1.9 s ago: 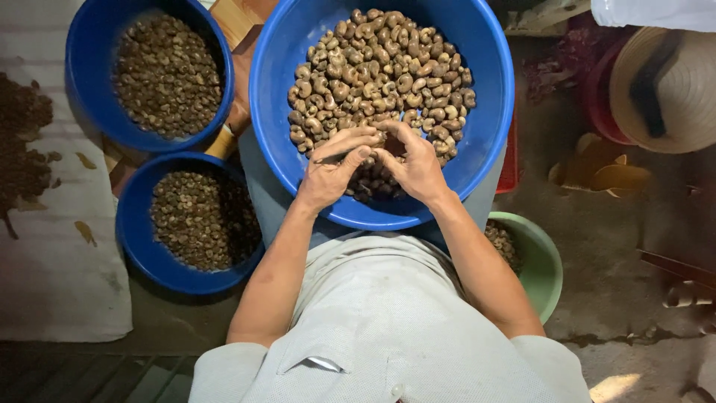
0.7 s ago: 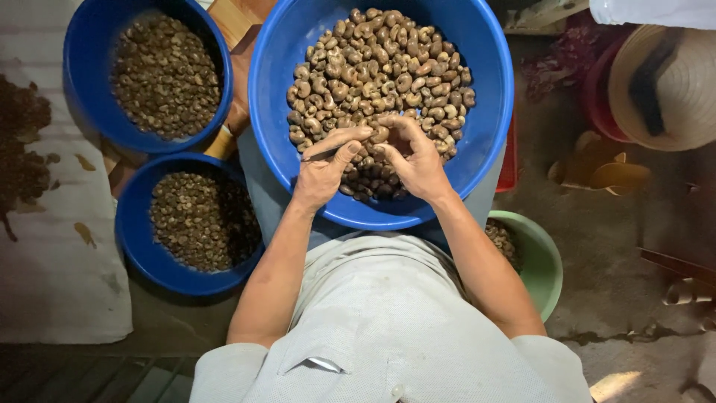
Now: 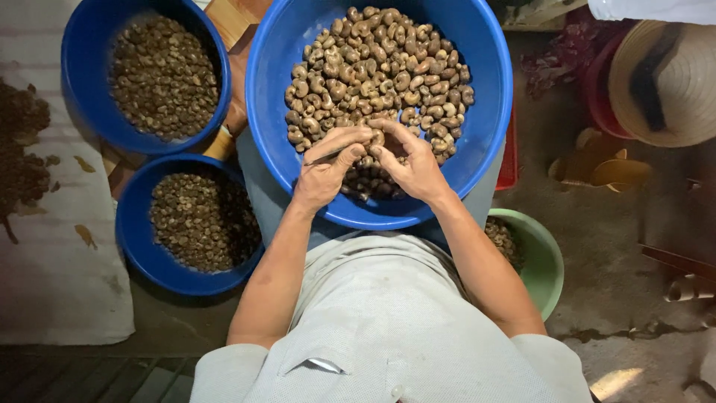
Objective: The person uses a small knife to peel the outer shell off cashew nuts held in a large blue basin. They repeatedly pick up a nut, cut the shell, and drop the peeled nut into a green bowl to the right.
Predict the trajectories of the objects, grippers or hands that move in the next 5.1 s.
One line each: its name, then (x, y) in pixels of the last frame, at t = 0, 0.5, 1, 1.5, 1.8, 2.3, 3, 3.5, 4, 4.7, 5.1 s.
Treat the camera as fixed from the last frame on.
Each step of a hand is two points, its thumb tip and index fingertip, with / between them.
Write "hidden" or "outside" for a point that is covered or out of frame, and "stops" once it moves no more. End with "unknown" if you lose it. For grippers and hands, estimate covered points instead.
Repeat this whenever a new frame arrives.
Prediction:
left hand: (359, 145)/(369, 132) (361, 147)/(371, 133) (364, 147)/(373, 134) (358, 146)/(368, 130) (356, 147)/(366, 131) (362, 150)/(373, 137) (361, 138)/(368, 131) (353, 138)/(363, 129) (349, 135)/(357, 129) (348, 131)/(359, 117) (345, 132)/(358, 119)
right hand: (377, 147)/(372, 122) (384, 146)/(372, 126) (383, 147)/(370, 124) (389, 139)/(369, 121) (389, 138)/(370, 123) (392, 129)/(372, 123) (532, 201)/(528, 206) (517, 156)/(512, 144) (378, 138)/(382, 125) (374, 126)/(370, 109) (370, 127)/(366, 108)

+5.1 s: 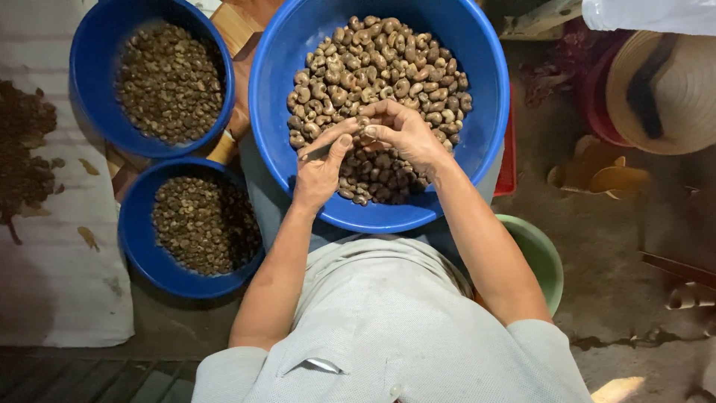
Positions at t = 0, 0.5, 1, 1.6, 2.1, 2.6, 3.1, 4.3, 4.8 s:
small dark knife: (319, 152) (318, 153) (321, 157) (318, 156) (316, 152) (312, 151) (300, 153) (317, 143) (323, 144)
left hand: (344, 133)/(357, 121) (342, 133)/(352, 119) (347, 138)/(358, 123) (344, 136)/(354, 124) (337, 133)/(349, 121) (342, 134)/(347, 124) (325, 135)/(333, 128) (343, 132)/(347, 131) (347, 133)/(352, 130)
right hand: (369, 129)/(365, 110) (362, 140)/(360, 116) (365, 135)/(356, 119) (365, 131)/(362, 123) (364, 130)/(359, 122) (364, 126)/(355, 118) (418, 132)/(417, 114) (422, 101)/(416, 79) (403, 111)/(406, 96)

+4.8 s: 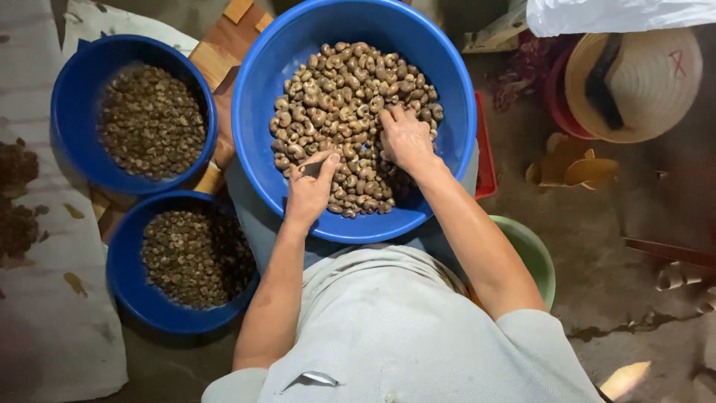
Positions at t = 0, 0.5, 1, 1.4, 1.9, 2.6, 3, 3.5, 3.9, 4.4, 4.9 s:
small dark knife: (312, 169) (313, 169) (301, 172) (304, 173) (302, 171) (304, 173) (304, 173) (300, 173) (296, 175) (293, 171) (294, 166)
left hand: (334, 156)/(338, 153) (334, 156)/(338, 152) (325, 152)/(335, 140) (329, 153)/(336, 141) (324, 153)/(335, 142) (330, 153)/(339, 144) (326, 154)/(337, 142) (324, 157)/(330, 145) (318, 157)/(328, 144) stops
right hand: (384, 131)/(385, 116) (377, 135)/(376, 129) (352, 147)/(347, 135) (344, 154)/(340, 136) (346, 155)/(339, 137) (345, 155)/(341, 137) (347, 150)/(341, 135) (344, 158)/(344, 139) (340, 158)/(340, 141) (344, 161)/(347, 141) (503, 224)/(511, 228)

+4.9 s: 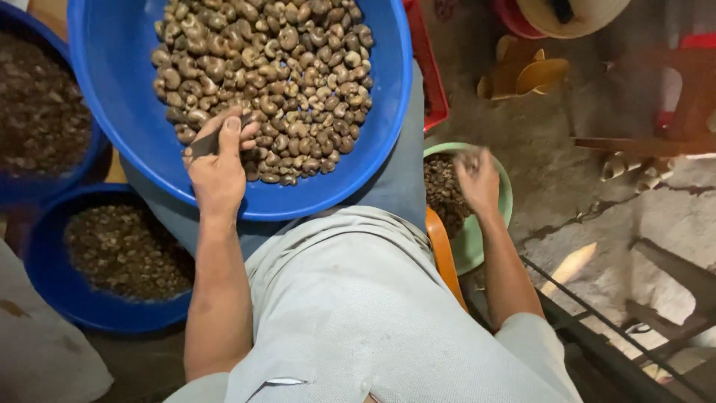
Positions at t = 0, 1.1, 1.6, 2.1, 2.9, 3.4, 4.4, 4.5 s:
small dark knife: (206, 144) (209, 148) (203, 160) (200, 160) (205, 158) (211, 156) (214, 149) (216, 151)
left hand: (230, 121)/(240, 109) (222, 125)/(234, 113) (220, 129)/(231, 108) (219, 134)/(225, 111) (228, 124)/(234, 108) (237, 133)/(238, 119) (230, 124)/(241, 105) (235, 121)/(244, 106)
right hand: (461, 158)/(470, 161) (306, 105)/(302, 81) (256, 112)/(252, 109) (260, 116)/(253, 110) (260, 121)/(248, 101) (267, 134)/(247, 116) (266, 121)/(255, 98) (265, 120)/(256, 96)

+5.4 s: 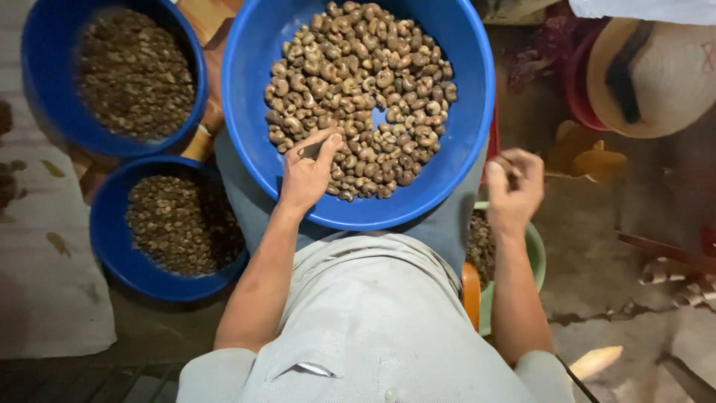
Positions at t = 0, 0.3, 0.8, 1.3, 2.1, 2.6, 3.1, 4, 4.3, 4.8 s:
right hand: (493, 166)/(507, 157) (500, 234)/(512, 235) (419, 119)/(421, 104) (374, 128)/(382, 126) (348, 137)/(344, 116) (349, 144)/(344, 120) (350, 142)/(347, 119) (343, 142)/(339, 118) (353, 139)/(349, 115) (497, 210)/(505, 204)

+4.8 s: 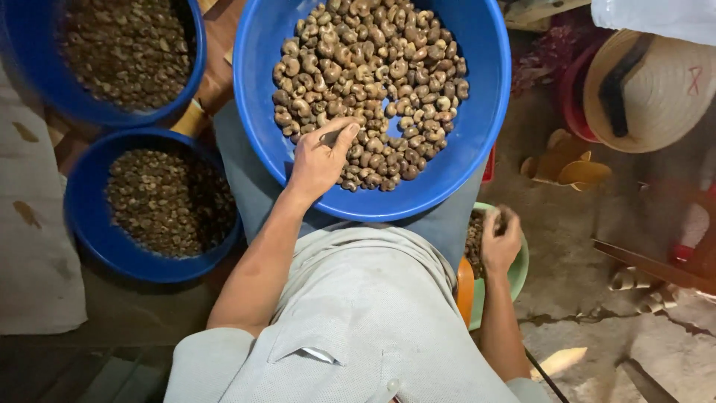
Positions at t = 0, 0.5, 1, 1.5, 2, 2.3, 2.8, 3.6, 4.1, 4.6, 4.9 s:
small dark knife: (329, 138) (330, 137) (329, 138) (318, 136) (315, 136) (313, 133) (315, 140) (312, 137) (310, 137) (310, 139) (314, 141)
left hand: (348, 125)/(359, 119) (351, 126)/(363, 121) (348, 125)/(356, 120) (344, 117)/(355, 105) (342, 119)/(355, 105) (337, 119)/(351, 106) (343, 124)/(356, 109) (337, 121)/(350, 105) (337, 119)/(350, 105) (340, 125)/(353, 110) (344, 124)/(358, 110)
right hand: (494, 212)/(501, 207) (497, 163)/(502, 154) (384, 140)/(391, 117) (371, 116)/(363, 109) (369, 121)/(366, 112) (367, 119)/(367, 108) (375, 112)/(359, 103) (370, 119)/(364, 102) (369, 112)/(367, 106) (367, 118)/(367, 98) (366, 122)/(362, 99)

